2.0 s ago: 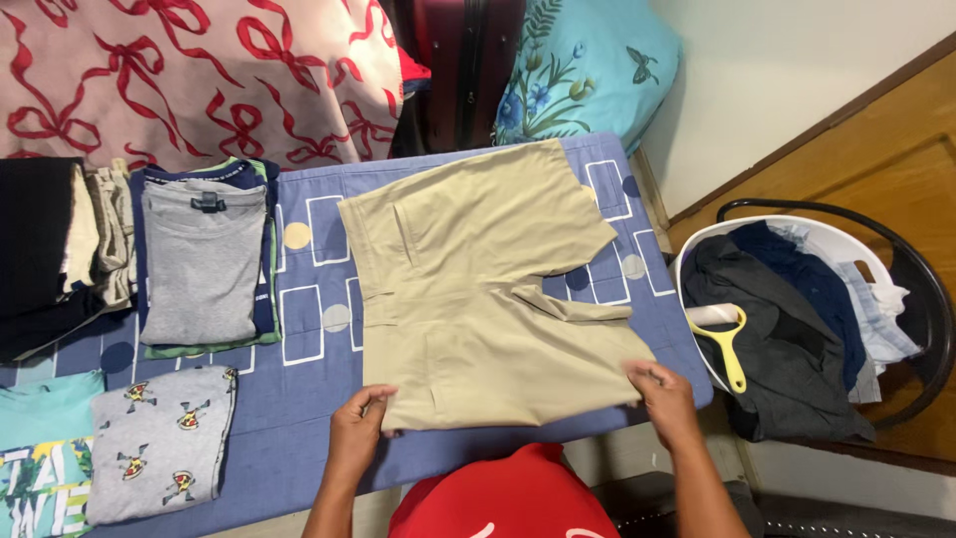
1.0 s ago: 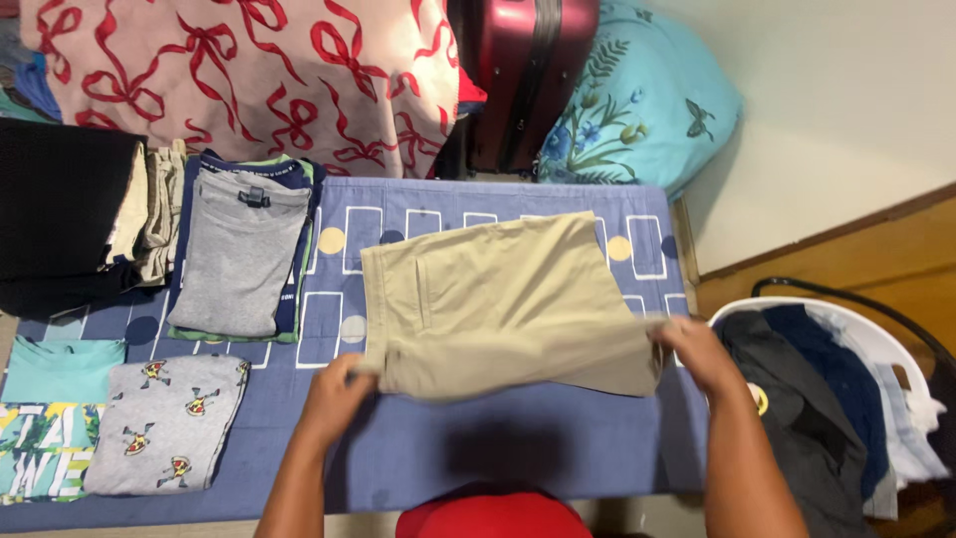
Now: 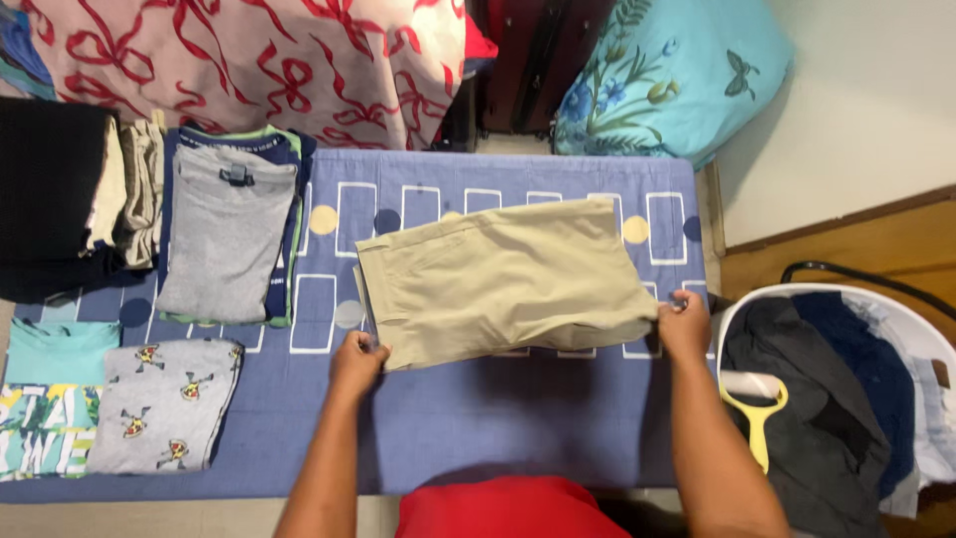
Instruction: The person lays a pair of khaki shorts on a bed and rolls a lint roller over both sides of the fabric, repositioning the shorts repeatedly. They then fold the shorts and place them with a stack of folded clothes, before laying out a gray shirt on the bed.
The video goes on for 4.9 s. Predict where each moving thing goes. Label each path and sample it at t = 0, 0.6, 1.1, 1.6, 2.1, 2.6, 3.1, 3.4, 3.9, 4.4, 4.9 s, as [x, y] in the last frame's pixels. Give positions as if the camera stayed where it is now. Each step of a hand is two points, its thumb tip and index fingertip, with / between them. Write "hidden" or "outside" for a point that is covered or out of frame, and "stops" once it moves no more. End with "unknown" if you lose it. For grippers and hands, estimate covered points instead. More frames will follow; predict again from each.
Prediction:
khaki shorts: [505, 281] [493, 297] [493, 297] [496, 312] [494, 316] [504, 311] [593, 294] [593, 287] [562, 290] [494, 317] [36, 314]
left hand: [389, 346]/[370, 348] [397, 358]/[381, 361] [397, 342]/[371, 343] [388, 327]/[356, 319] [390, 333]/[382, 317] [386, 333]/[373, 320] [497, 297]/[479, 268] [564, 294]/[543, 258] [517, 311]/[497, 300] [451, 322]/[448, 299] [145, 314]/[138, 277]
right hand: [660, 308]/[669, 303] [553, 342]/[561, 347] [564, 360]/[567, 371] [577, 379]/[583, 395] [460, 397]/[468, 350] [560, 406]/[563, 369] [548, 363]/[556, 321] [627, 298]/[639, 288] [590, 297]/[592, 287] [545, 302]/[537, 272] [244, 286]/[254, 224]

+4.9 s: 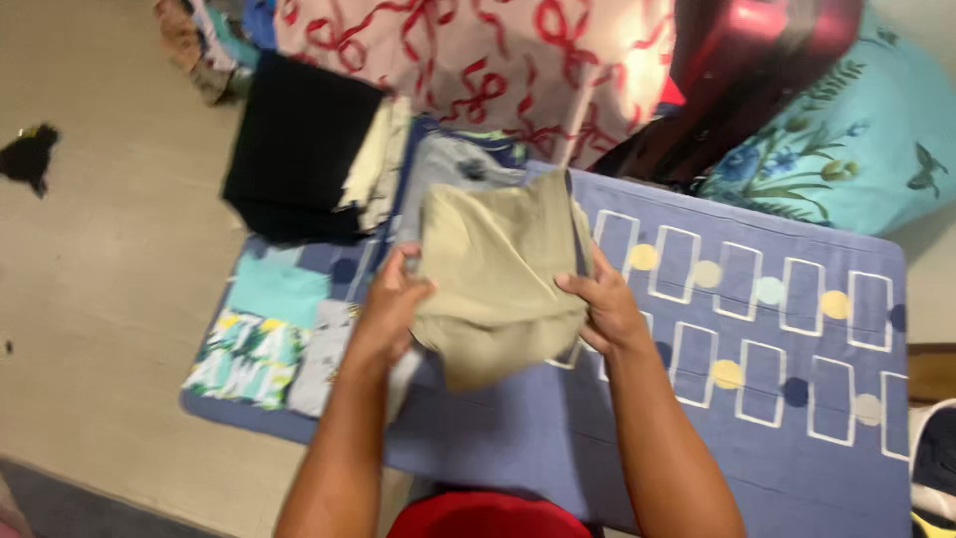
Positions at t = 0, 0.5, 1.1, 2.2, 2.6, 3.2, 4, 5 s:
khaki shorts: [497, 273] [284, 107] [292, 135] [403, 187] stops
dark gray shorts: [938, 448] [938, 448] [938, 448] [938, 448] [938, 448] [938, 448] outside outside
left hand: [435, 285]/[430, 251] [241, 140]/[231, 97] [265, 193]/[248, 166] [616, 452]/[630, 414] [674, 488]/[699, 461] [790, 511]/[809, 489] outside/[921, 520] outside/[942, 498]
right hand: [559, 285]/[559, 232] [356, 145]/[377, 97] [367, 204]/[394, 181] [686, 495]/[708, 459] [714, 519]/[736, 494] outside outside outside

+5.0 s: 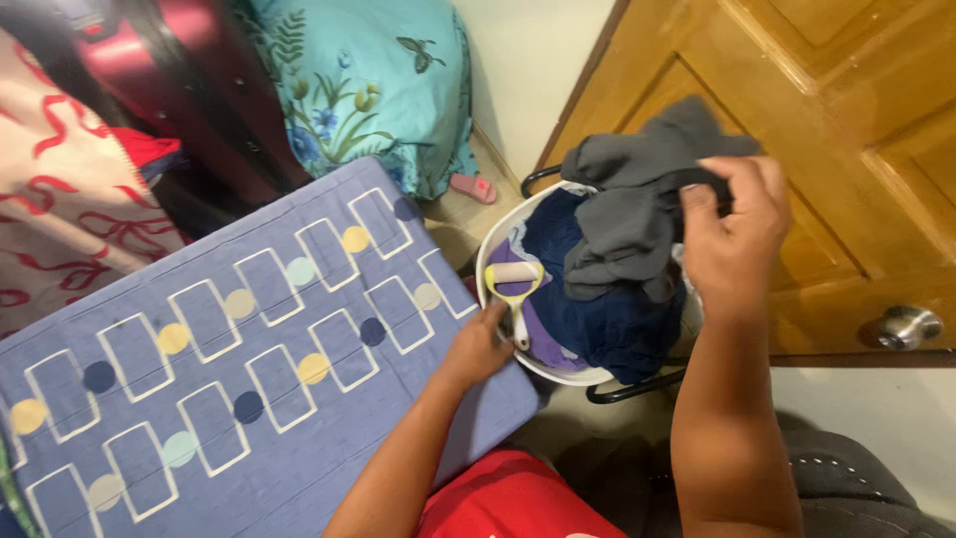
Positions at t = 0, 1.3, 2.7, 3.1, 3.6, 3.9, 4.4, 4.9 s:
dark gray shorts: [642, 194] [300, 355] [262, 295] [130, 279] [270, 354] [279, 358] [282, 361] [257, 373]
yellow lint roller: [515, 294] [475, 314] stops
left hand: [512, 343]/[498, 301] [226, 424]/[234, 424] [98, 318]/[103, 323] outside [239, 487]/[227, 480] [229, 491]/[220, 491] [231, 495]/[223, 496] [215, 492]/[184, 474]
right hand: [690, 195]/[699, 175] [443, 326]/[447, 323] [433, 169]/[435, 170] [413, 133]/[415, 135] [448, 343]/[462, 340] [464, 346]/[475, 342] [469, 362]/[483, 361] [463, 367]/[480, 367]

